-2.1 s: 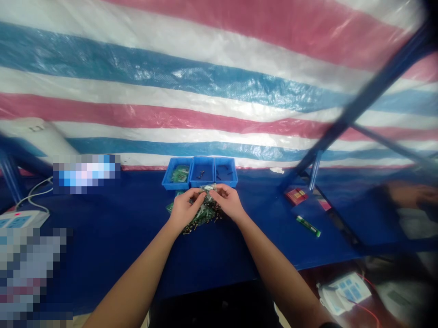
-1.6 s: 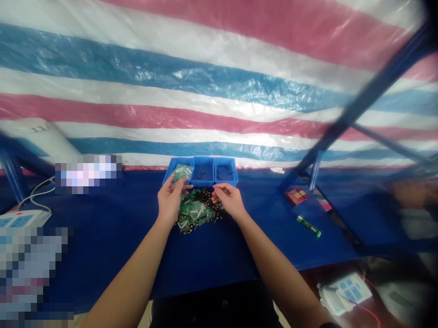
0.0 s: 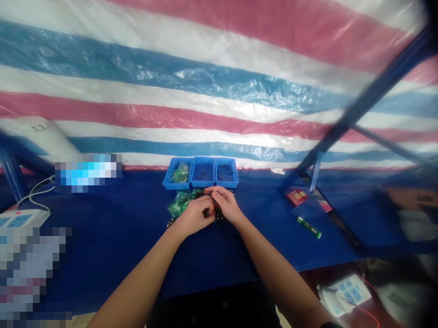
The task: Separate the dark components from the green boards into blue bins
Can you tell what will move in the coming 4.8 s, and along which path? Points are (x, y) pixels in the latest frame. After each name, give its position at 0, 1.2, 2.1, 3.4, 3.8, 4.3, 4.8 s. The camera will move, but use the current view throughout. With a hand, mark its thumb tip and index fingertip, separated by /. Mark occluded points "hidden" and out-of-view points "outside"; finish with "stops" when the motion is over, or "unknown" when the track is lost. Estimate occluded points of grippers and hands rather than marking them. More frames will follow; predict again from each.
left hand: (212, 213)/(208, 216) (214, 210)/(213, 215) (213, 209)/(213, 214) (208, 203)/(213, 202) (207, 203)/(213, 202) (208, 203)/(212, 202) (208, 200)/(212, 195)
right hand: (213, 192)/(206, 191) (216, 189)/(208, 190) (216, 189)/(209, 190) (212, 200)/(212, 201) (214, 200)/(211, 201) (213, 201)/(209, 200) (216, 194)/(212, 190)

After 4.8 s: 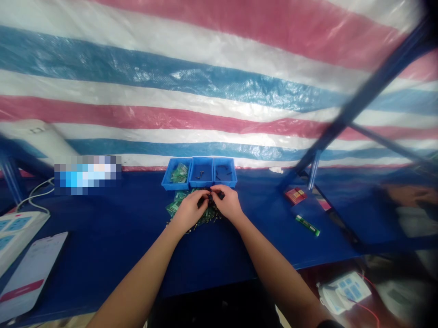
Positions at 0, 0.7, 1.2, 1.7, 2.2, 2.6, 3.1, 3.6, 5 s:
left hand: (207, 200)/(211, 195) (206, 197)/(207, 194) (204, 195)/(205, 195) (204, 196)/(206, 192) (204, 195)/(205, 196) (204, 195)/(204, 199) (204, 195)/(206, 195) (205, 196)/(206, 193) (200, 194)/(201, 199)

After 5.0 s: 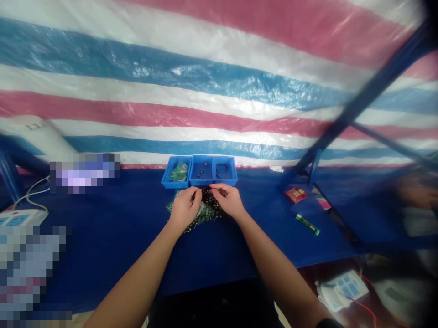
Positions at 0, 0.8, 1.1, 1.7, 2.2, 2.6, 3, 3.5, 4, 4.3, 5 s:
right hand: (214, 191)/(210, 185) (214, 197)/(212, 198) (215, 197)/(209, 194) (216, 195)/(211, 190) (216, 195)/(210, 193) (215, 196)/(211, 191) (217, 195)/(211, 191) (218, 196)/(215, 195) (220, 195)/(218, 198) (216, 192)/(214, 194) (212, 189)/(210, 192)

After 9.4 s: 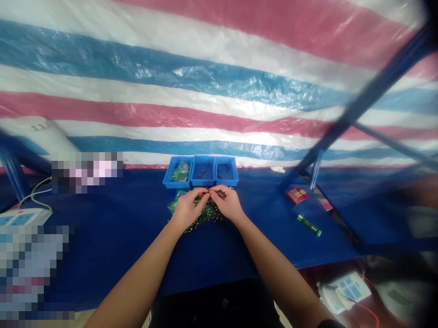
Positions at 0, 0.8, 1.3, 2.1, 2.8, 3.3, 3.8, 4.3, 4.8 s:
small dark component: (209, 190) (211, 190) (222, 186) hidden hidden hidden hidden hidden hidden
left hand: (207, 196)/(208, 193) (208, 197)/(208, 194) (205, 195)/(206, 193) (196, 190)/(197, 187) (202, 197)/(201, 188) (199, 195)/(198, 189) (202, 198)/(202, 192) (201, 197)/(203, 196) (202, 198)/(205, 196)
right hand: (211, 193)/(210, 193) (214, 190)/(212, 190) (221, 185)/(222, 185) (208, 202)/(204, 192) (211, 201)/(206, 201) (211, 200)/(207, 200) (211, 200)/(205, 191) (212, 200)/(207, 195) (212, 198)/(208, 196)

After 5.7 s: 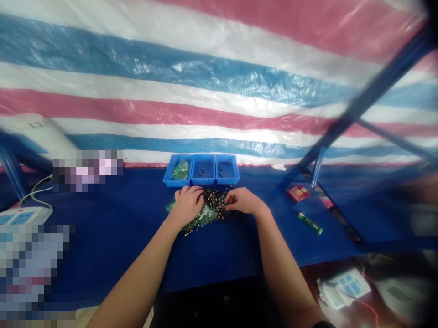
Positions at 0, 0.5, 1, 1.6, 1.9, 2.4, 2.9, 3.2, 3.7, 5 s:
small dark component: hidden (227, 206) (223, 193) (217, 186) (212, 186) (208, 188) stops
right hand: (228, 209)/(227, 205) (233, 207)/(226, 204) (226, 193)/(226, 191) (219, 190)/(217, 186) (215, 190)/(215, 183) (212, 189)/(210, 185) stops

